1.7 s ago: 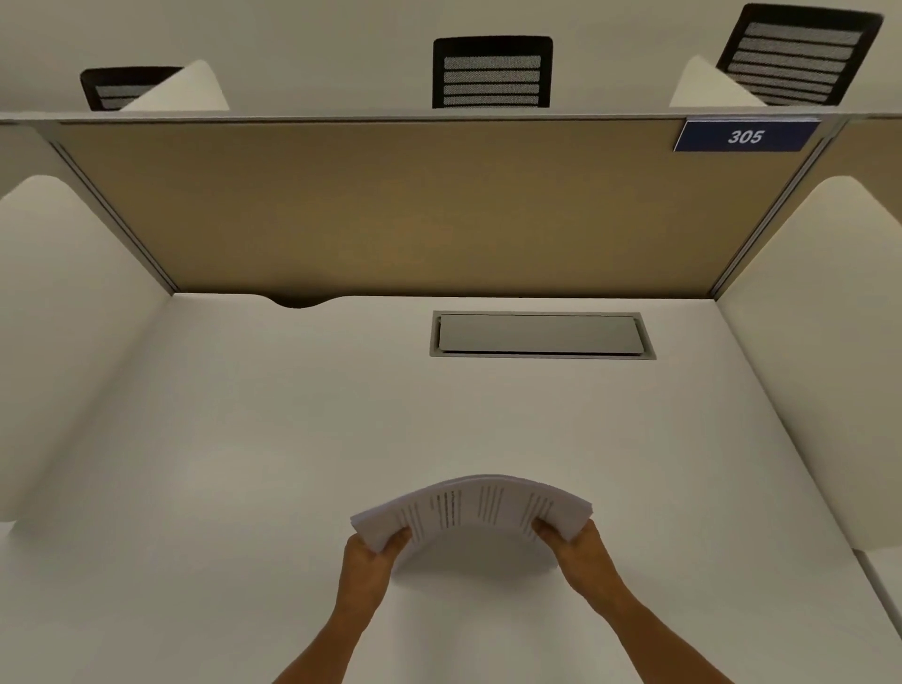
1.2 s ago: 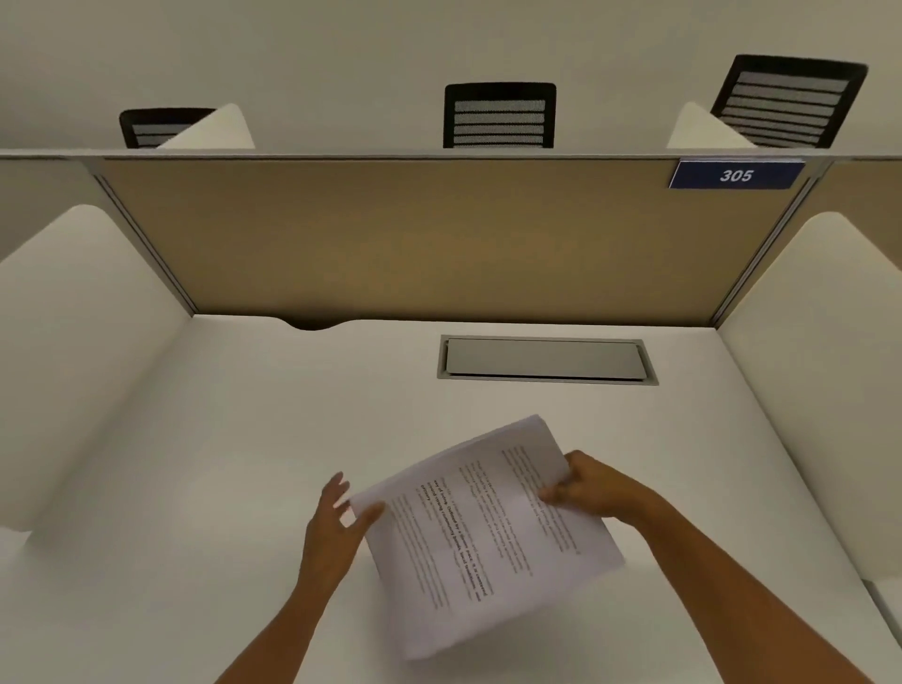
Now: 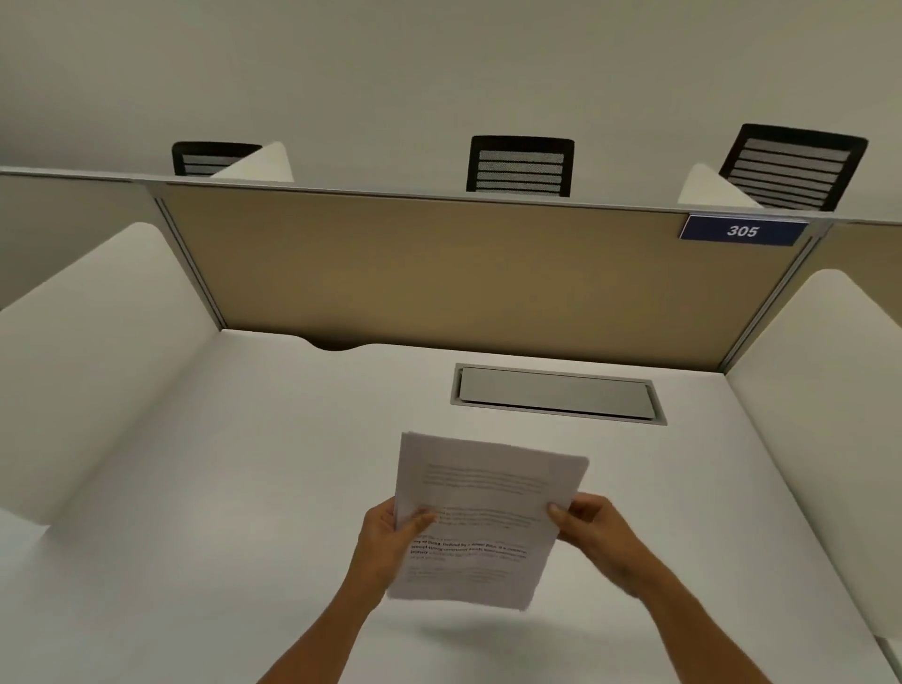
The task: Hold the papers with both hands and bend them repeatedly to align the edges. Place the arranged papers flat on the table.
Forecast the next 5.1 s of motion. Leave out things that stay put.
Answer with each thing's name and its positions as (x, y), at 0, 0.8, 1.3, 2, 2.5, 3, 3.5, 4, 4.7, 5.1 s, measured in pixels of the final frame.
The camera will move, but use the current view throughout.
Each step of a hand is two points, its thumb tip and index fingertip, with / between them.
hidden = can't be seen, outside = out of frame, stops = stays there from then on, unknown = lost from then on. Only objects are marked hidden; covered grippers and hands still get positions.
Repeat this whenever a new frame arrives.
stack of printed white papers: (479, 525) (486, 555) (485, 549) (482, 550) (480, 550) (481, 548) (473, 548) (453, 595) (450, 620) (456, 623)
left hand: (438, 512)/(435, 503) (448, 530)/(438, 503) (455, 524)/(446, 505) (409, 479)/(416, 522) (402, 479)/(423, 518) (425, 534)/(436, 519) (413, 542)/(424, 538) (398, 584)/(388, 569) (389, 618)/(383, 600) (389, 644)/(390, 632)
right hand: (546, 503)/(531, 497) (523, 538)/(515, 518) (515, 541)/(510, 511) (518, 533)/(510, 509) (523, 535)/(512, 519) (528, 537)/(518, 525) (538, 576)/(524, 568) (528, 599)/(530, 573) (525, 621)/(524, 610) (520, 647)/(519, 627)

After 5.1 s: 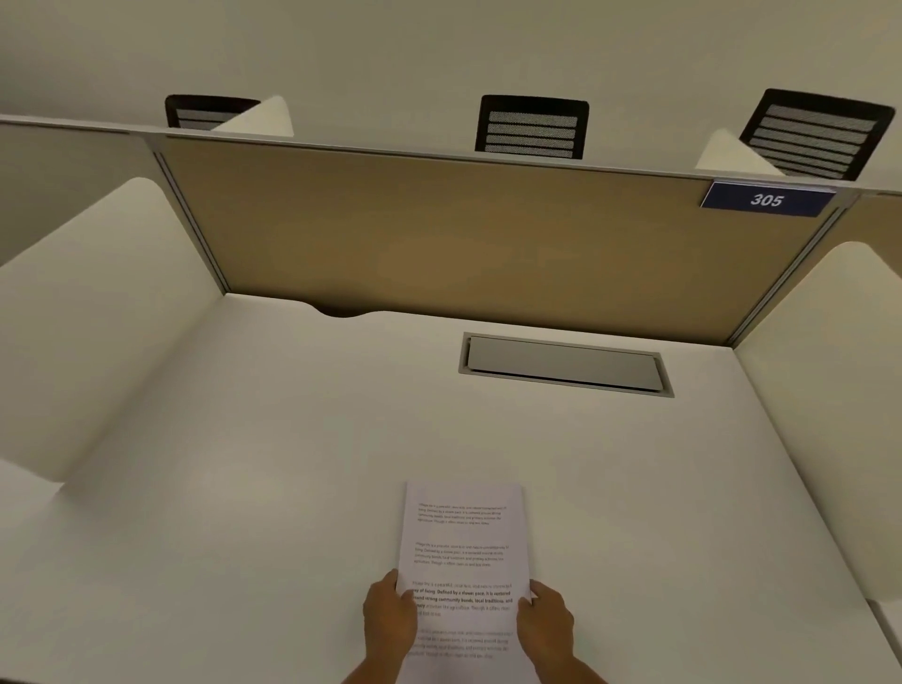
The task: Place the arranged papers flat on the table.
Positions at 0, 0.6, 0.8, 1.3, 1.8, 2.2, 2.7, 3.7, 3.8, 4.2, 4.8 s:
stack of printed white papers: (465, 581) (471, 550) (477, 496) (484, 507) (483, 510) (482, 509) (449, 496) (294, 412) (285, 404) (255, 368) (241, 352)
left hand: (400, 599)/(401, 588) (412, 558)/(414, 555) (412, 513)/(418, 511) (418, 525)/(427, 514) (414, 530)/(421, 516) (415, 530)/(422, 515) (387, 512)/(387, 507) (231, 469)/(232, 478) (224, 460)/(225, 469) (193, 412)/(191, 418) (181, 390)/(180, 392)
right hand: (528, 604)/(526, 585) (534, 580)/(524, 566) (542, 528)/(536, 518) (547, 546)/(537, 535) (551, 540)/(539, 530) (549, 540)/(537, 529) (517, 524)/(500, 509) (348, 433)/(330, 421) (341, 425)/(323, 414) (299, 386)/(285, 380) (282, 375)/(273, 375)

